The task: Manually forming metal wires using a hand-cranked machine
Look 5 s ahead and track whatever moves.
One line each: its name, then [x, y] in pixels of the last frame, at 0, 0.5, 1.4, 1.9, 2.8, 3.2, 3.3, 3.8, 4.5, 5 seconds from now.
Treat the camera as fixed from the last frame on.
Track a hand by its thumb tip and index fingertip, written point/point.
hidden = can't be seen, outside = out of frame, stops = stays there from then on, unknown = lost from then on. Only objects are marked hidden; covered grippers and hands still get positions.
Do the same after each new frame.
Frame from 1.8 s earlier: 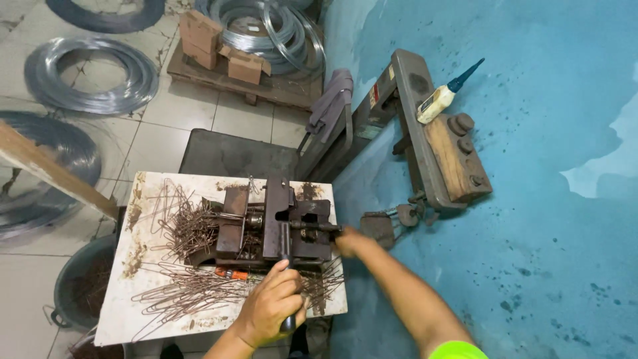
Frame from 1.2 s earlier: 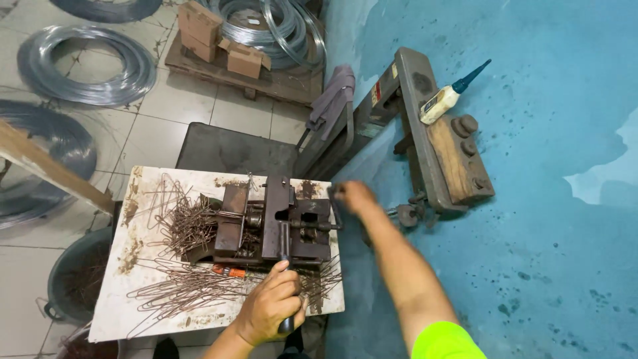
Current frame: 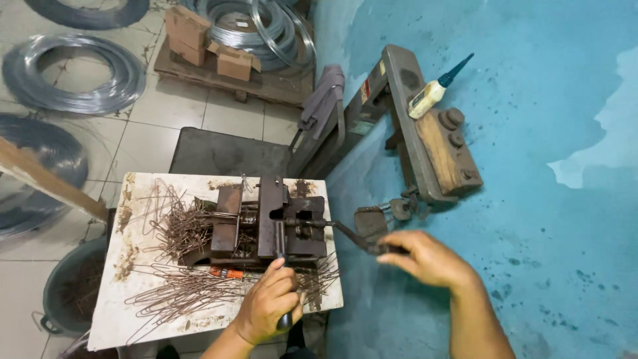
metal hand crank: [357, 238] [333, 197] [357, 266] [350, 260] [344, 237] stops
hinged clamp lever: [278, 237] [281, 239] [275, 128] [269, 114] stops
oil bottle with blue nozzle: [434, 92] [434, 92] [434, 92] [434, 92] [434, 92] [433, 94] [431, 92] [431, 84] [304, 194] [300, 209]
left hand: [304, 295]/[292, 306] [308, 302]/[298, 300] [288, 128]/[274, 109] [258, 205]/[256, 187] [341, 167]/[343, 144] [392, 126]/[395, 98] [392, 127]/[395, 100] [356, 134]/[359, 113] [233, 215]/[232, 204] [232, 229]/[230, 220]
right hand: [379, 261]/[375, 252] [335, 180]/[341, 170] [365, 283]/[387, 306] [354, 283]/[361, 297] [393, 175]/[395, 185] [436, 90]/[457, 93] [432, 88]/[452, 93] [430, 84]/[442, 91] [319, 207]/[313, 189] [322, 217]/[311, 204]

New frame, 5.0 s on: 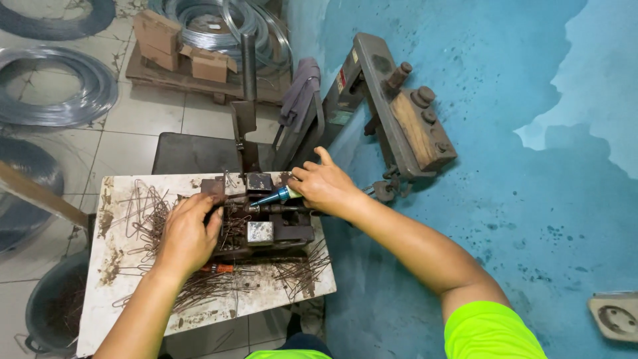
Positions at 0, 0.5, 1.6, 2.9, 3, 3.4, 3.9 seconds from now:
metal hand crank: [327, 221] [327, 221] [327, 221] [327, 221] [327, 221] [320, 216] [325, 240]
oil bottle with blue nozzle: [286, 193] [287, 194] [364, 119] [407, 70] stops
left hand: [219, 215]/[217, 207] [220, 214]/[216, 208] [333, 251]/[338, 225] [327, 171]/[330, 156] [283, 175]/[284, 161] [141, 236]/[134, 230] [175, 257]/[168, 250]
right hand: [307, 198]/[296, 185] [307, 196]/[296, 184] [366, 123]/[372, 109] [402, 70]/[423, 74] [401, 71]/[427, 62] [335, 206]/[322, 202] [326, 226]/[326, 217]

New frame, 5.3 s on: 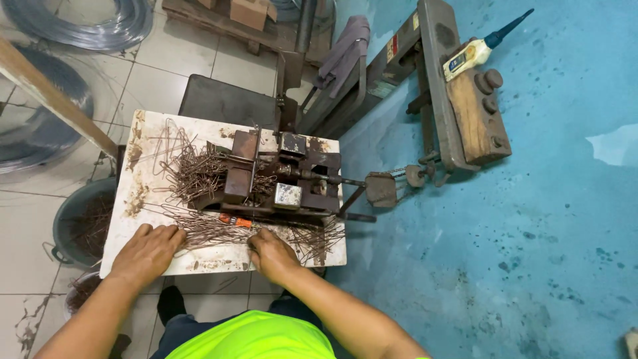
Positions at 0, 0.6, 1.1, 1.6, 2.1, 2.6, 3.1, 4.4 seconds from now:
metal hand crank: [351, 200] [351, 200] [351, 200] [351, 200] [351, 200] [351, 200] [351, 200] [354, 186]
thin copper-colored wire piece: hidden hidden [271, 233] [291, 175] [283, 166] [281, 171] [272, 167] hidden
left hand: [178, 247]/[181, 237] [216, 246]/[219, 241] [266, 227]/[269, 222] [249, 173]/[249, 167] [242, 174]/[244, 163] [268, 185]/[263, 168] [249, 183]/[252, 187] [251, 187]/[265, 153]
right hand: [250, 255]/[251, 247] [244, 232]/[240, 226] [277, 241]/[274, 235] [327, 180]/[328, 174] [319, 169]/[321, 165] [300, 178]/[300, 175] [281, 221]/[283, 210] [343, 207]/[345, 192]

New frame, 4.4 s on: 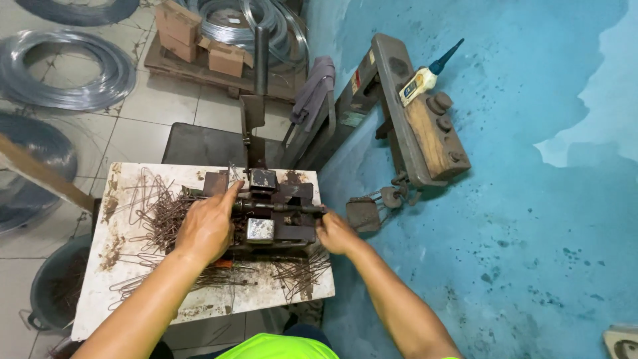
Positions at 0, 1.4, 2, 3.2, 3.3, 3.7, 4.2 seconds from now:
metal hand crank: [321, 212] [367, 189] [319, 220] [321, 235] [327, 233] [324, 172] [323, 227]
hinged clamp lever: [256, 97] [272, 204] [266, 217] stops
left hand: [221, 224]/[233, 190] [309, 256]/[285, 256] [294, 269]/[276, 279] stops
right hand: [320, 235]/[322, 220] [369, 197]/[375, 188] [323, 265]/[321, 256] [334, 283]/[344, 280] [349, 281]/[355, 276] [336, 159]/[336, 146] [348, 280]/[350, 273]

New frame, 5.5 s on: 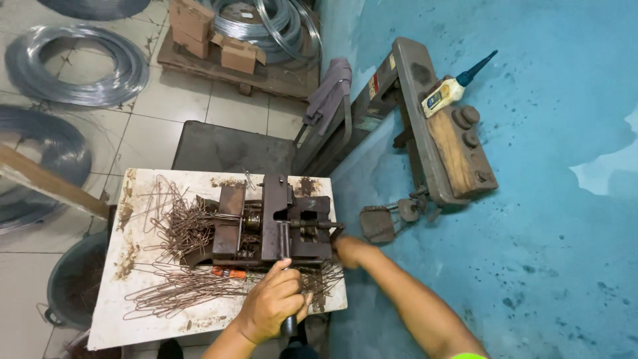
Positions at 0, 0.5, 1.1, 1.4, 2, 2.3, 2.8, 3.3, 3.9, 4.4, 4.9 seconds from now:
metal hand crank: [336, 234] [359, 191] [373, 274] [458, 356] outside [420, 329] [403, 313] [351, 267] stops
hinged clamp lever: [282, 239] [281, 242] [282, 238] [286, 228] [274, 127] [273, 119] [274, 110] stops
left hand: [312, 296]/[296, 307] [313, 295]/[297, 308] [314, 297]/[300, 305] [330, 279]/[314, 287] [298, 123]/[284, 106] [281, 156]/[282, 134] [251, 231]/[253, 229] [197, 241]/[192, 223] [206, 247]/[201, 208] [212, 237]/[213, 237] [189, 229]/[195, 229]
right hand: [333, 262]/[336, 261] [360, 174]/[361, 165] [342, 300]/[349, 289] [369, 280]/[400, 308] [371, 287]/[394, 308] [363, 286]/[369, 300] [361, 286]/[363, 295] [334, 298]/[336, 282] [216, 287]/[245, 249] [224, 270]/[243, 242] [226, 263]/[250, 238]

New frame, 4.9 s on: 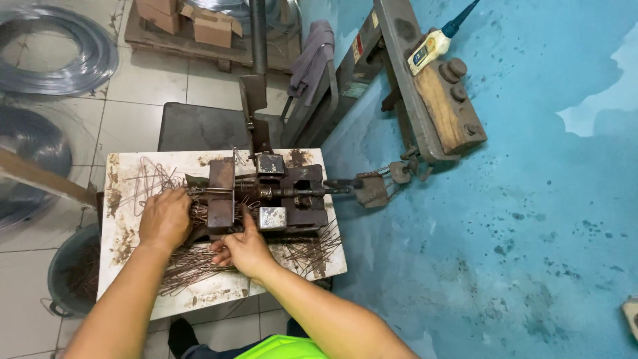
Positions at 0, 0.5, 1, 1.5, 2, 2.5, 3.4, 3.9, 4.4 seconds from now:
left hand: [182, 209]/[188, 208] [200, 229]/[197, 208] [182, 217]/[176, 198] [179, 218]/[160, 192] [193, 281]/[187, 272] [190, 290]/[209, 266] [188, 306]/[182, 296] [173, 277]/[175, 264] [138, 261]/[136, 250]
right hand: [224, 238]/[245, 212] [215, 249]/[228, 229] [226, 247]/[245, 222] [233, 257]/[249, 219] [246, 277]/[237, 258] [228, 276]/[220, 250] [244, 258]/[243, 260] [220, 278]/[212, 257] [231, 269]/[228, 260]

